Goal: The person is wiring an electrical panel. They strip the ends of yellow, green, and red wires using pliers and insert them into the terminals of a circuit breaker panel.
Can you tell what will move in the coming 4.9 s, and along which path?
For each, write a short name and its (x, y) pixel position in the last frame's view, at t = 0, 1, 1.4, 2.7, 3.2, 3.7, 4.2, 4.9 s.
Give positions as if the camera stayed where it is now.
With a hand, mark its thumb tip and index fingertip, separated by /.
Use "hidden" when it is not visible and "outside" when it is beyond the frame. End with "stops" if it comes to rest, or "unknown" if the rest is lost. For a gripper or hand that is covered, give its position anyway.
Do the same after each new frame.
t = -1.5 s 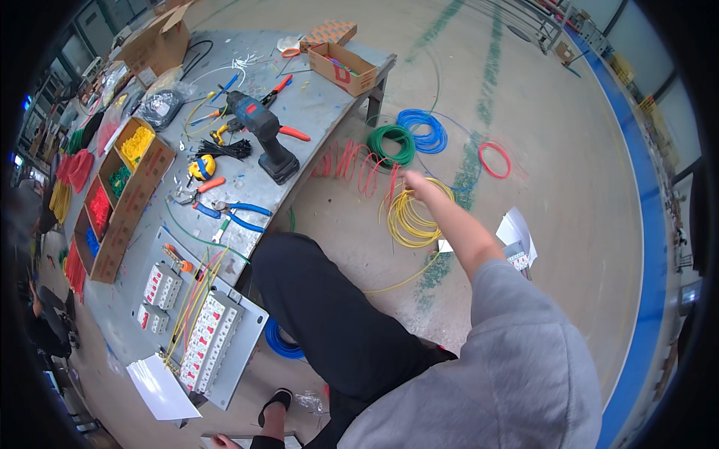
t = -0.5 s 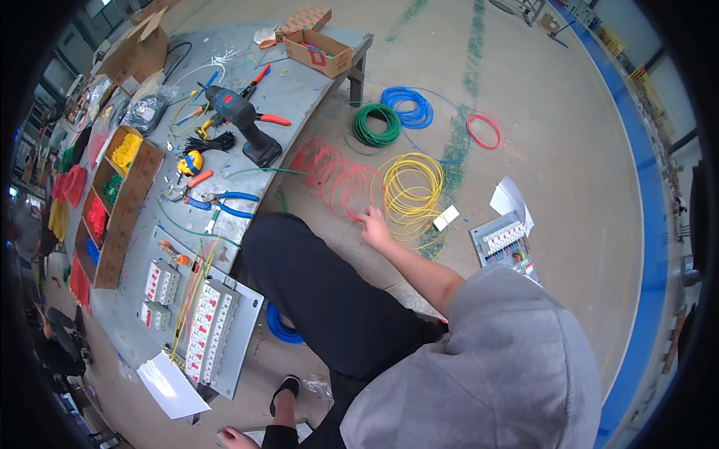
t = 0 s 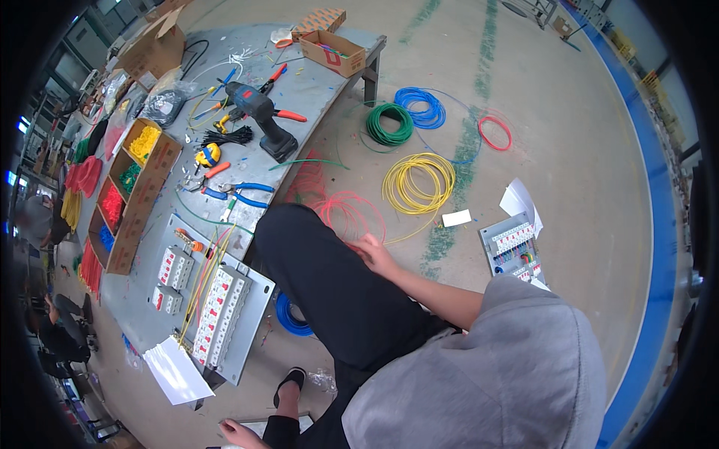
large coil of red wire: (337, 208) (326, 204) (314, 176) (361, 214) (408, 221) (444, 212) (491, 242) (478, 268)
loose looped green wire: hidden hidden (295, 210) (295, 210) (367, 217) (361, 228) (385, 222) (350, 151)
left hand: (226, 419)/(231, 423) (362, 346)/(354, 347) (370, 353)/(355, 355) (373, 367)/(359, 368) (344, 349)/(342, 357) (398, 289)/(379, 275) (359, 201)/(352, 224) (365, 168)/(355, 188)
right hand: (357, 251)/(351, 245) (330, 236)/(334, 235) (288, 190)/(300, 171) (349, 221)/(350, 224) (428, 208)/(427, 209) (501, 200)/(496, 206) (545, 218)/(536, 232) (469, 261)/(481, 268)

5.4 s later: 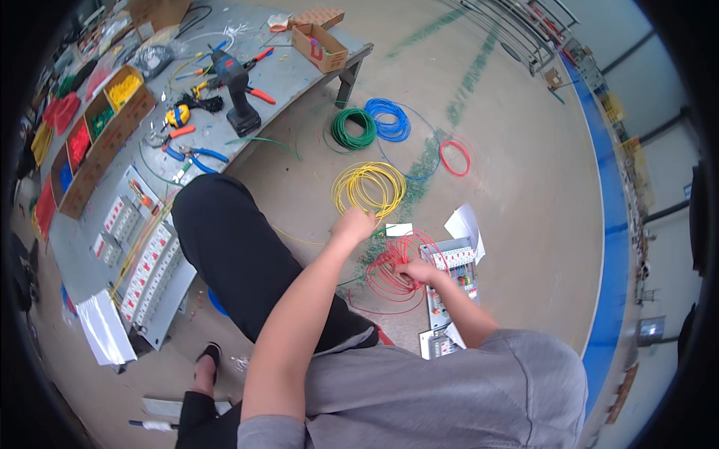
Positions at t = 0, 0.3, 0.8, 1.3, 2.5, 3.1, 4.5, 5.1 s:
large coil of red wire: (395, 273) (397, 299) (404, 263) (388, 246) (387, 280) (371, 326) (347, 319) (352, 320)
loose looped green wire: (357, 264) (314, 158) (314, 168) stops
left hand: (373, 213)/(360, 221) (347, 170)/(332, 156) (363, 214)/(353, 213) (391, 232)/(384, 248) (336, 246)/(366, 248) (285, 281)/(296, 312) (224, 327)/(182, 317) (317, 333)/(319, 327)
right hand: (394, 272)/(396, 275) (393, 298)/(400, 301) (407, 257)/(411, 263) (408, 240)/(405, 244) (373, 293)/(363, 296) (330, 334)/(335, 346) (319, 324)/(322, 322) (337, 330)/(340, 326)

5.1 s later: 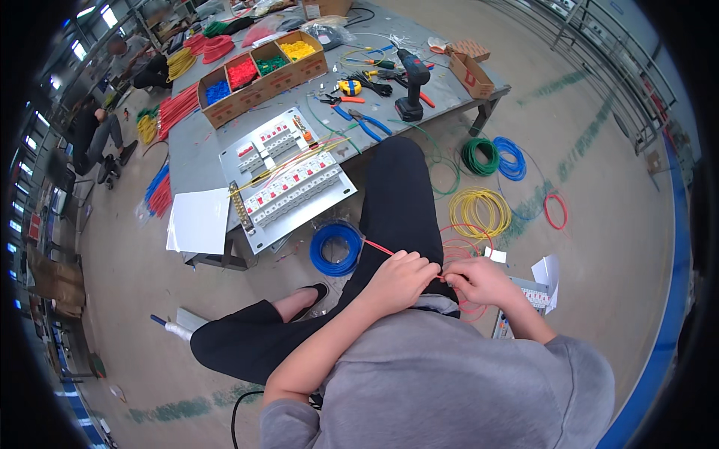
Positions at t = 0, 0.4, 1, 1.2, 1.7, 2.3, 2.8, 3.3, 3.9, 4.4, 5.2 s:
large coil of red wire: (463, 275) (465, 278) (472, 281) (456, 279) (444, 257) (327, 157) (254, 148) (264, 170) (267, 175) (259, 165) (261, 181)
left hand: (430, 278)/(434, 273) (376, 269)/(382, 268) (306, 293)/(308, 292) (355, 301)/(356, 300) (256, 264)/(259, 260) (232, 197)/(238, 200) (220, 170)/(225, 176) (242, 177)/(246, 177) (244, 183)/(247, 183) (233, 170)/(236, 171) (243, 197)/(246, 204)
right hand: (448, 280)/(449, 281) (496, 241)/(512, 246) (506, 279)/(510, 275) (457, 304)/(460, 296) (500, 201)/(507, 207) (357, 162)/(370, 156) (281, 121)/(299, 131) (281, 160)/(289, 165) (281, 165)/(288, 169) (281, 155)/(288, 158) (275, 163)/(278, 165)

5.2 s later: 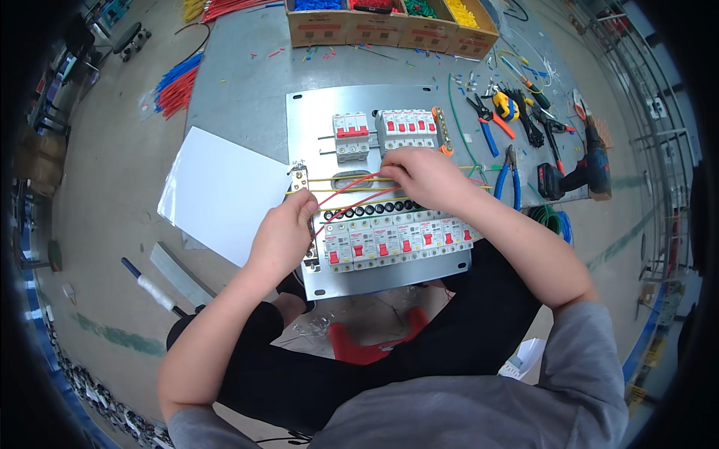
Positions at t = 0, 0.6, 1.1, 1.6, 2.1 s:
large coil of red wire: (351, 186) (347, 197) (345, 194) (342, 185) (369, 228)
left hand: (312, 203)/(312, 211) (317, 223)/(314, 231) (316, 224)/(313, 231) (310, 217)/(303, 218) (358, 239)/(369, 220)
right hand: (385, 171)/(386, 171) (373, 180)/(379, 179) (377, 180)/(378, 177) (373, 170)/(376, 170) (385, 235)/(383, 227)

